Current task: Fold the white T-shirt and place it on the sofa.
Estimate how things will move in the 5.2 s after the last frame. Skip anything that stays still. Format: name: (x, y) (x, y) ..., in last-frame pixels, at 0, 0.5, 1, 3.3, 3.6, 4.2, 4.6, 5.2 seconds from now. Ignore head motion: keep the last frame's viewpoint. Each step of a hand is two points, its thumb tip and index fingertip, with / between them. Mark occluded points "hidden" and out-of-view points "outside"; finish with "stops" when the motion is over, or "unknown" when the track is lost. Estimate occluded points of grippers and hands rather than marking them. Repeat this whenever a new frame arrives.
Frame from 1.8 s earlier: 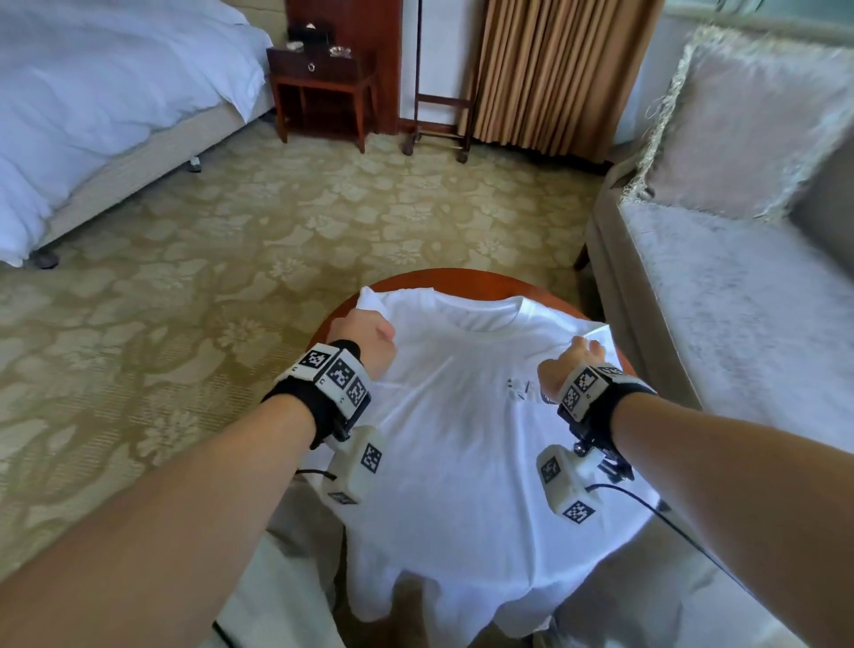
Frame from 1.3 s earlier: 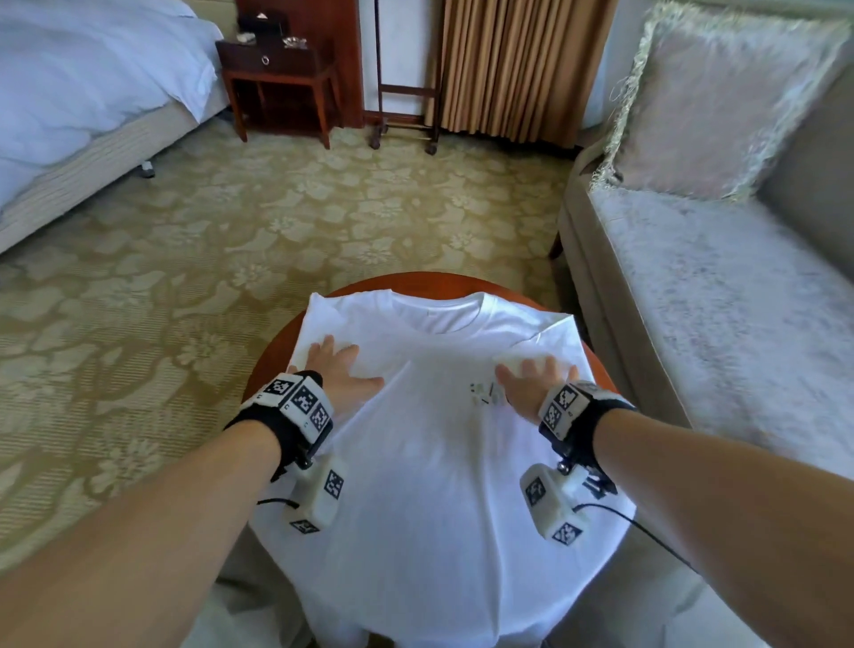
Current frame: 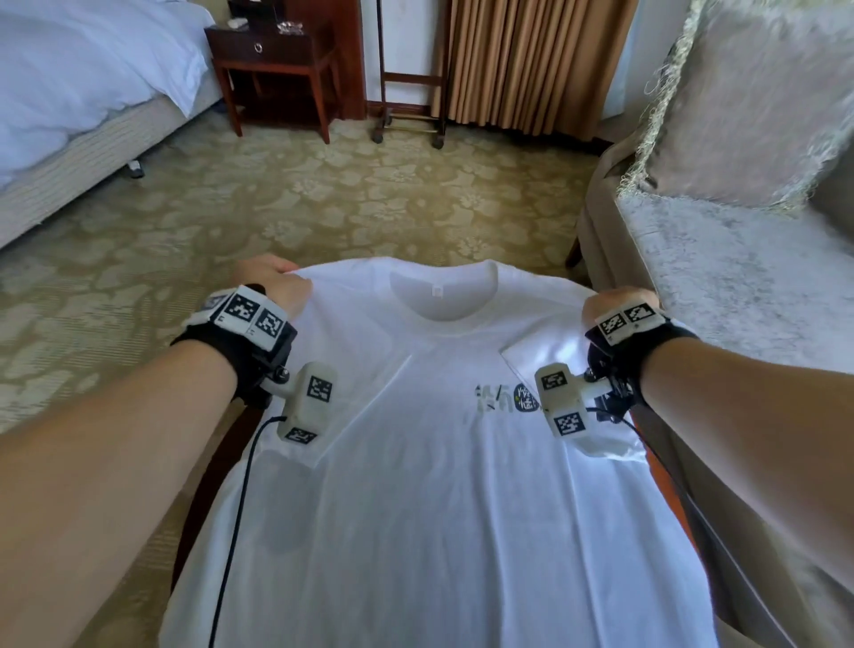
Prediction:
white T-shirt: hidden hidden outside (446, 586) (439, 631) outside outside outside

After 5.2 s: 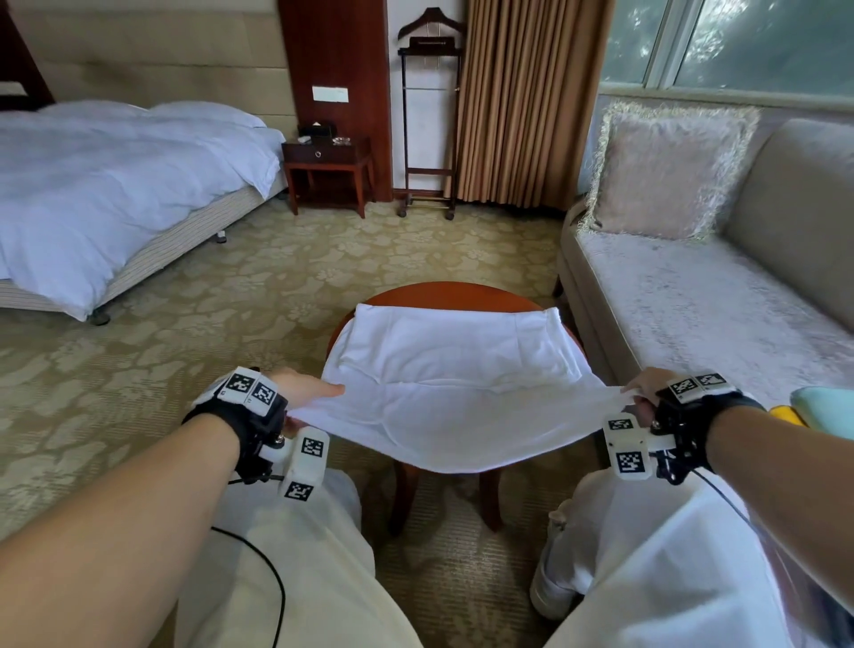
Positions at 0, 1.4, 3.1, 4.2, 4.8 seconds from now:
white T-shirt: (460, 385) (454, 331) (456, 340) (433, 353) (457, 379)
left hand: (344, 392)/(315, 404) (330, 283)/(326, 280) (420, 359)/(384, 330) (381, 386)/(341, 375) (421, 419)/(383, 418)
right hand: (651, 380)/(640, 391) (593, 287)/(590, 301) (585, 341)/(599, 351) (451, 376)/(476, 345) (517, 399)/(550, 401)

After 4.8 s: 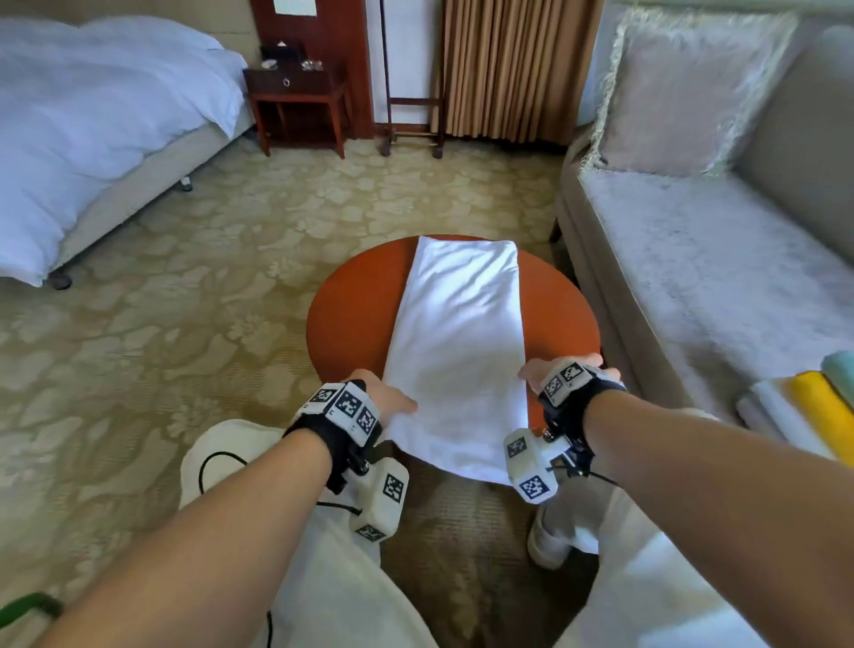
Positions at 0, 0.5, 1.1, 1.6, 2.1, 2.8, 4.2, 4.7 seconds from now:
white T-shirt: (458, 354) (466, 364) (477, 373) (479, 363) (470, 342) (466, 321) (465, 319) (467, 327)
left hand: (418, 404)/(375, 401) (417, 425)/(401, 413) (414, 339)/(407, 331) (418, 340)/(412, 303) (425, 309)/(414, 284) (432, 260)/(421, 259) (455, 335)/(434, 300) (413, 363)/(384, 342)
right hand: (525, 374)/(561, 374) (519, 429)/(534, 442) (560, 365)/(551, 357) (577, 362)/(558, 330) (552, 320)/(539, 297) (522, 253)/(530, 282) (476, 348)/(497, 306) (514, 367)/(533, 368)

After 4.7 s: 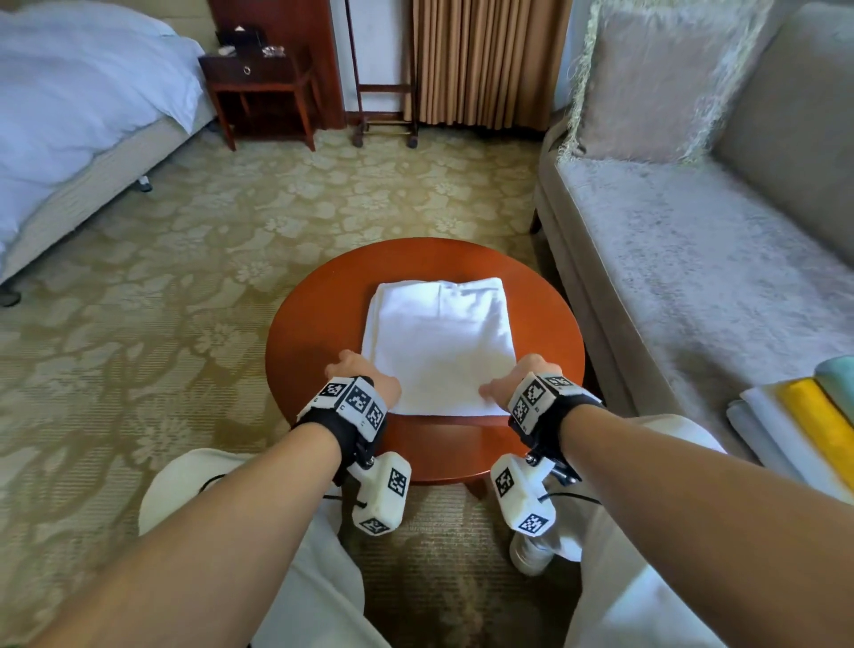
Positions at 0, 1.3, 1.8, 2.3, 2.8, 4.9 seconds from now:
white T-shirt: (440, 347) (446, 384) (446, 363) (450, 355) (445, 356) (816, 419)
left hand: (383, 391)/(350, 367) (382, 383)/(378, 358) (381, 338)/(375, 344) (393, 315)/(371, 321) (412, 310)/(369, 303) (792, 364)/(679, 379)
right hand: (493, 390)/(513, 389) (520, 384)/(520, 369) (511, 335)/(528, 325) (514, 323)/(522, 340) (481, 314)/(506, 277) outside

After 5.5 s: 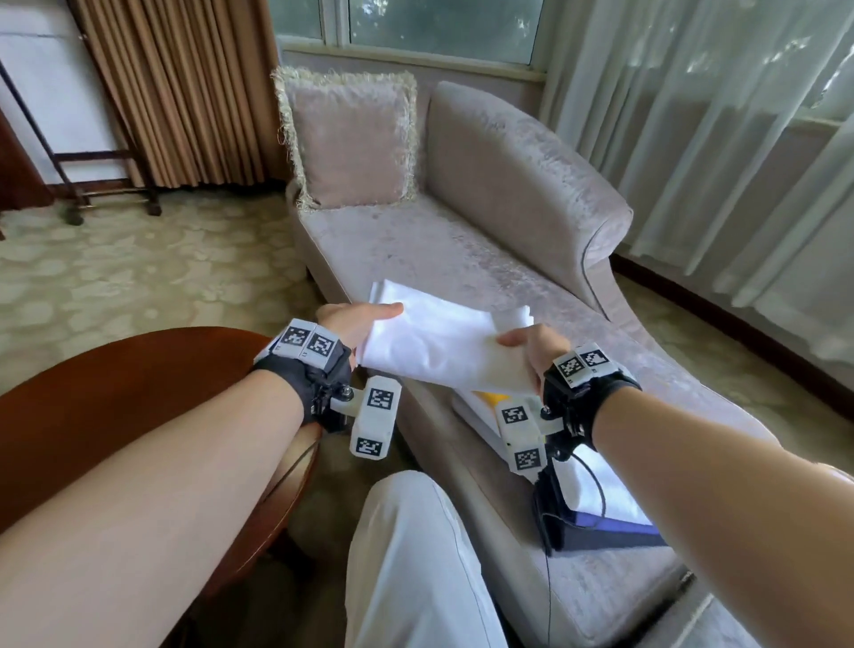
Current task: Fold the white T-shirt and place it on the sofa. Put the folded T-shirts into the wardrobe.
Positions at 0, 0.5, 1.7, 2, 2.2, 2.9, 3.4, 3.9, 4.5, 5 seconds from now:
white T-shirt: (447, 341) (435, 304) (554, 361) (545, 364) (539, 372) (544, 387) (519, 416) (515, 424) (513, 423) (498, 432)
stack of folded teal, yellow and grey T-shirts: (486, 405) (486, 405) (486, 405) (486, 405) (486, 405) (505, 402) (572, 443) (569, 446) (564, 441) (558, 449)
stack of folded white, purple and black T-shirts: (598, 498) (598, 498) (598, 498) (598, 498) (598, 498) (608, 498) (606, 538) (609, 533) (602, 520) (605, 522)
left hand: (403, 308)/(377, 318) (395, 274)/(381, 288) (527, 325)/(514, 325) (515, 331)/(504, 327) (512, 341)/(499, 335) (545, 380)/(554, 376) (519, 411)/(531, 421) (527, 423)/(526, 429) (514, 413)/(512, 409) (505, 423)/(500, 428)
right hand: (498, 345)/(505, 348) (477, 296)/(487, 305) (594, 378)/(600, 391) (590, 378)/(595, 393) (581, 381)/(595, 405) (633, 416)/(688, 452) (605, 452)/(599, 506) (604, 458)/(598, 476) (594, 447)/(592, 471) (594, 448)/(591, 472)

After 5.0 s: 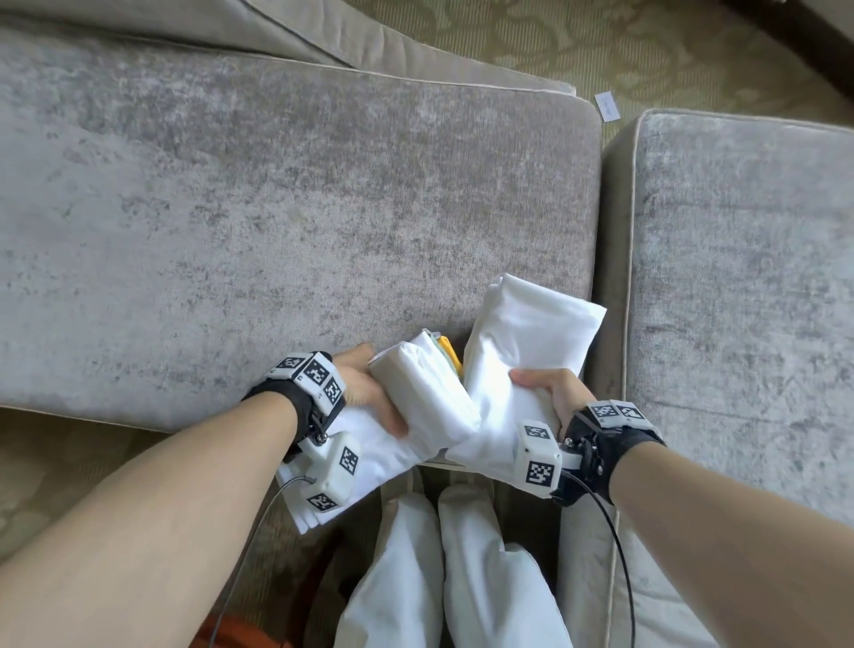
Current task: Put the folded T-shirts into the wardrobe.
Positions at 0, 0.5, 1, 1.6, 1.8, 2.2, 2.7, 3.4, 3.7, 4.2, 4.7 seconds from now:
white T-shirt: (394, 421) (279, 356) hidden hidden hidden hidden hidden hidden hidden hidden hidden
stack of folded teal, yellow and grey T-shirts: (448, 353) (351, 368) hidden hidden hidden hidden hidden hidden hidden hidden hidden
stack of folded white, purple and black T-shirts: (527, 374) (402, 332) hidden hidden hidden hidden hidden hidden hidden hidden hidden
left hand: (398, 429)/(384, 391) (297, 337)/(289, 336) unknown
right hand: (502, 386)/(505, 382) (453, 311)/(452, 314) unknown

